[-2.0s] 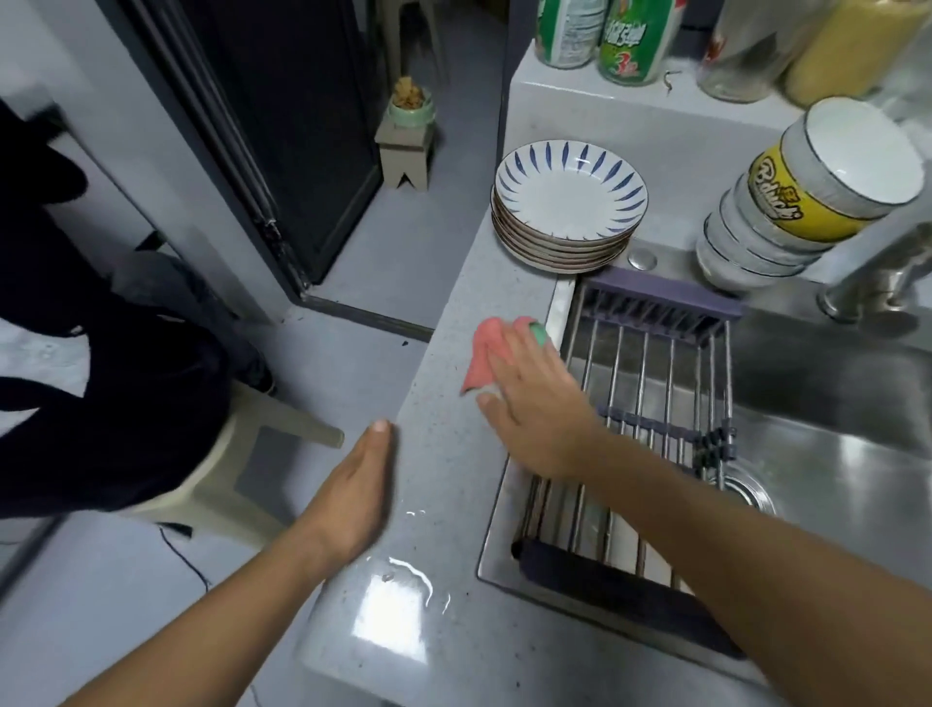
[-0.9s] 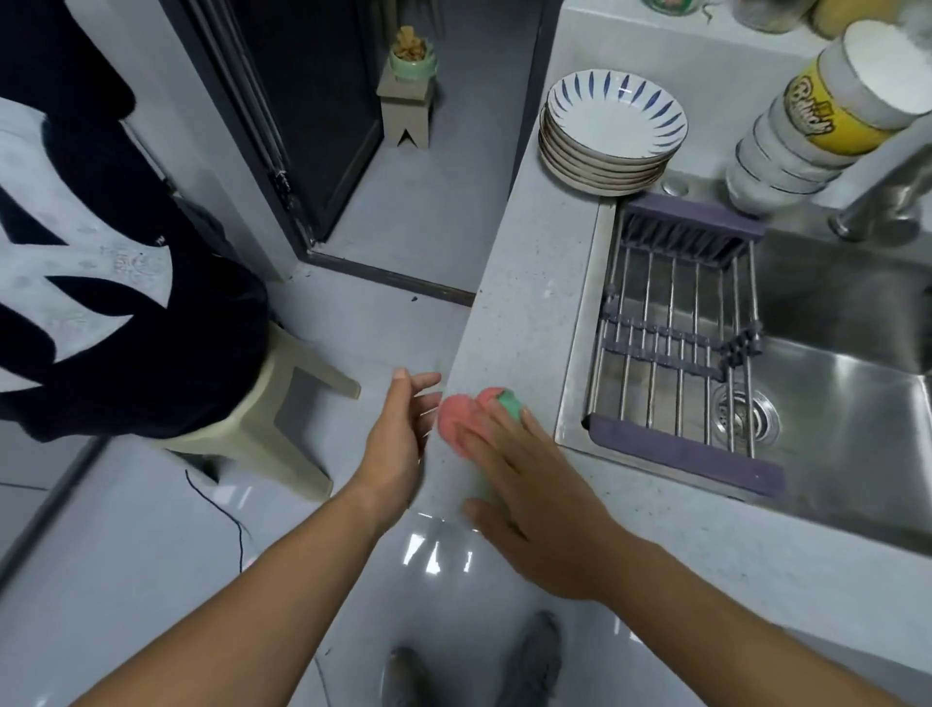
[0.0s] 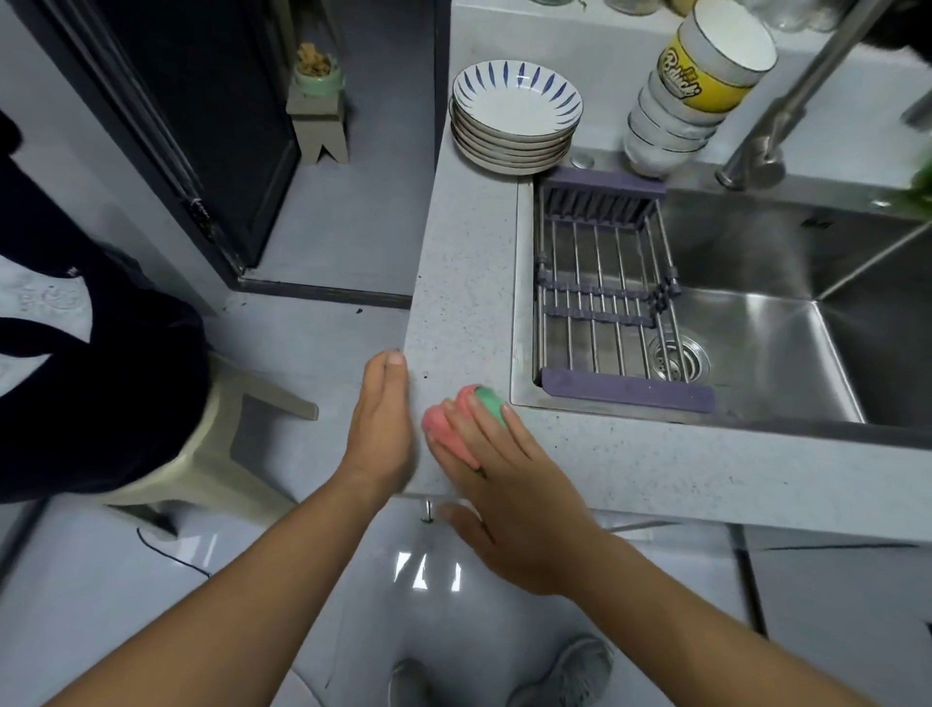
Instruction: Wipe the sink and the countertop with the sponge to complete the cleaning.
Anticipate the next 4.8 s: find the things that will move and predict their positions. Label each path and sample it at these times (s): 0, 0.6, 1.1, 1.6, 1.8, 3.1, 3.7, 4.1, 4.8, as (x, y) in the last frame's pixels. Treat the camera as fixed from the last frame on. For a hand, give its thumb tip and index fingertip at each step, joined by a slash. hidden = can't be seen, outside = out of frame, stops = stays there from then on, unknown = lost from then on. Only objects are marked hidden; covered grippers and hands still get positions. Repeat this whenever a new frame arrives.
pink and green cleaning cloth: (460, 418) (619, 416) (748, 421) (821, 410) (889, 369) (845, 291) (828, 336) (922, 424) (920, 475)
left hand: (398, 352)/(421, 358) (462, 367)/(462, 352) (606, 387)/(595, 376) (777, 385)/(766, 372) (841, 343)/(860, 347) (734, 304)/(759, 313) (804, 311)/(833, 328) (913, 396)/(927, 394) (898, 450)/(896, 456)
right hand: (443, 497)/(441, 419) (575, 473)/(595, 405) (706, 471)/(711, 412) (810, 426)/(803, 420) (900, 344)/(899, 326) (811, 268)/(830, 300) (863, 281)/(786, 311) outside/(915, 376) outside

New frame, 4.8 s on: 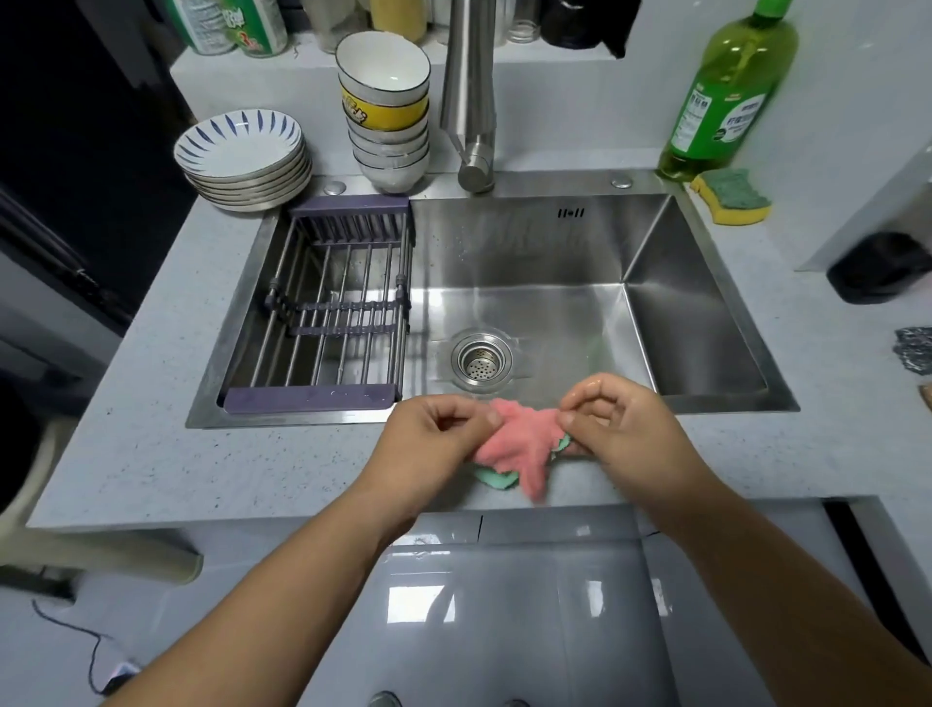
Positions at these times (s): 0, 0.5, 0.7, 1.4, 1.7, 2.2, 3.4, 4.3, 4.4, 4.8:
pink and green cleaning cloth: (520, 443) (529, 445) (595, 418) (570, 424) (763, 406) (803, 411) (699, 271) (672, 300) (671, 282) (623, 191)
left hand: (496, 422)/(500, 427) (427, 416)/(434, 420) (423, 429)/(429, 420) (516, 414)/(512, 409) (570, 393)/(560, 385) (624, 366)/(607, 371) (621, 359)/(601, 358) (628, 357)/(610, 371) (617, 329)/(599, 333) (545, 220)/(525, 198)
right hand: (562, 422)/(563, 415) (471, 467)/(474, 421) (561, 431)/(586, 380) (567, 456)/(565, 414) (757, 422)/(760, 397) (809, 427)/(824, 393) (669, 255)/(666, 264) (661, 276)/(649, 276) (665, 261)/(654, 259) (614, 175)/(615, 187)

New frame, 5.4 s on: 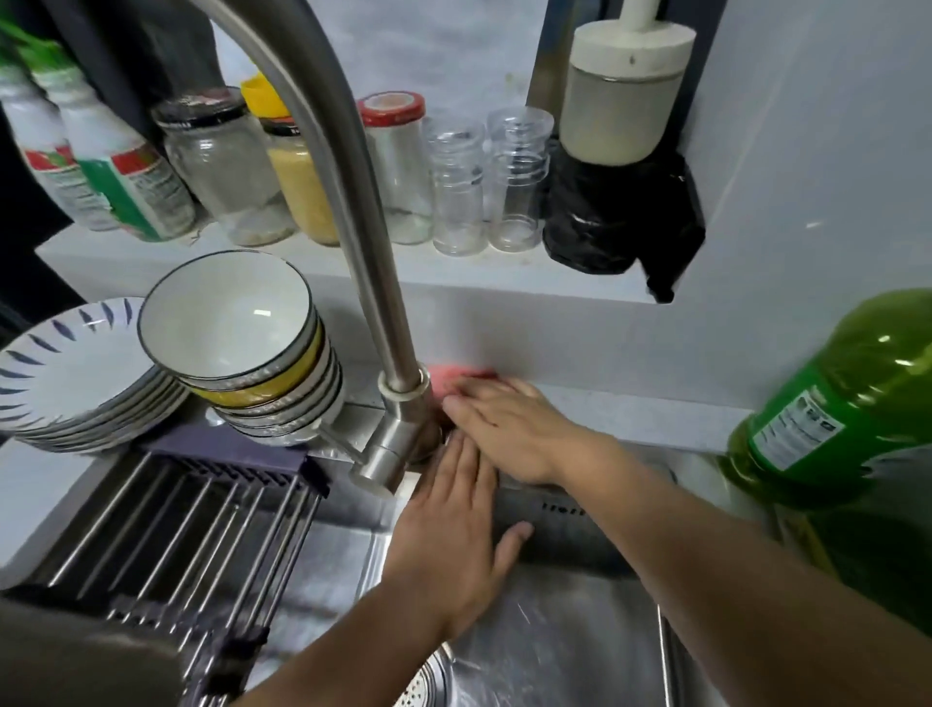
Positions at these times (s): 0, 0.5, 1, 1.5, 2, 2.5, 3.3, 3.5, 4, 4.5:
pink and green cleaning cloth: (459, 383) (534, 398) (657, 425) (652, 442) outside outside outside outside outside outside
left hand: (528, 510)/(489, 433) (508, 446)/(495, 403) (543, 435)/(518, 397) (542, 438)/(519, 401) outside outside outside outside outside outside
right hand: (448, 398)/(429, 391) (509, 426)/(487, 402) (601, 446)/(604, 393) (646, 506)/(607, 448) outside outside outside outside outside outside

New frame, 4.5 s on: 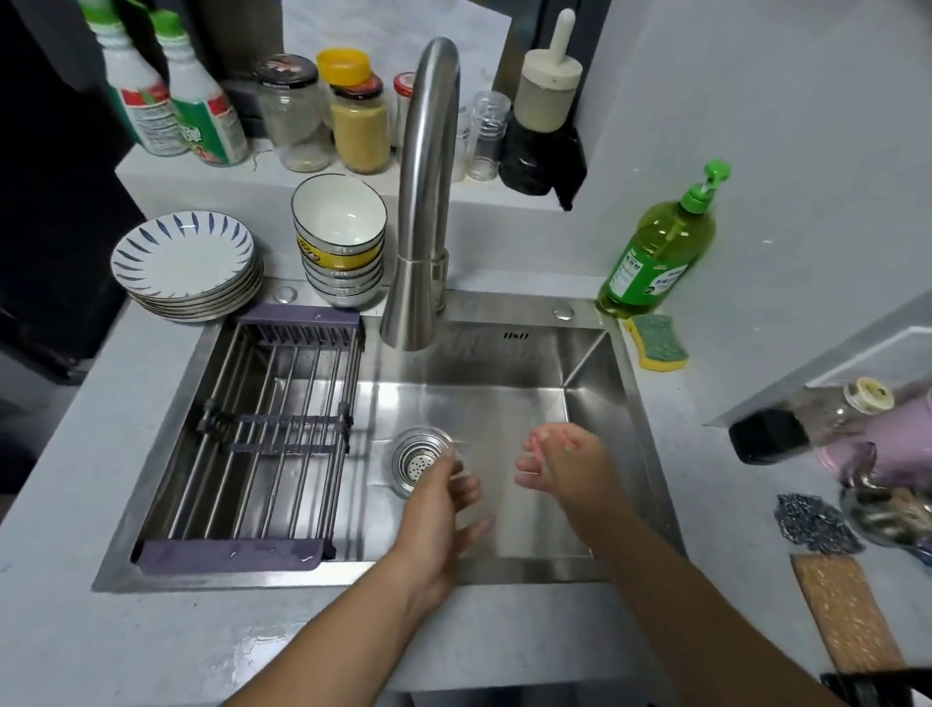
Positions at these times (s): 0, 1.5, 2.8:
pink and green cleaning cloth: (553, 442) (723, 500) (732, 484)
left hand: (453, 453)/(475, 465) (740, 491)/(717, 485) (672, 459)/(674, 473)
right hand: (534, 436)/(526, 439) (737, 455)/(723, 478) (721, 487)/(699, 475)

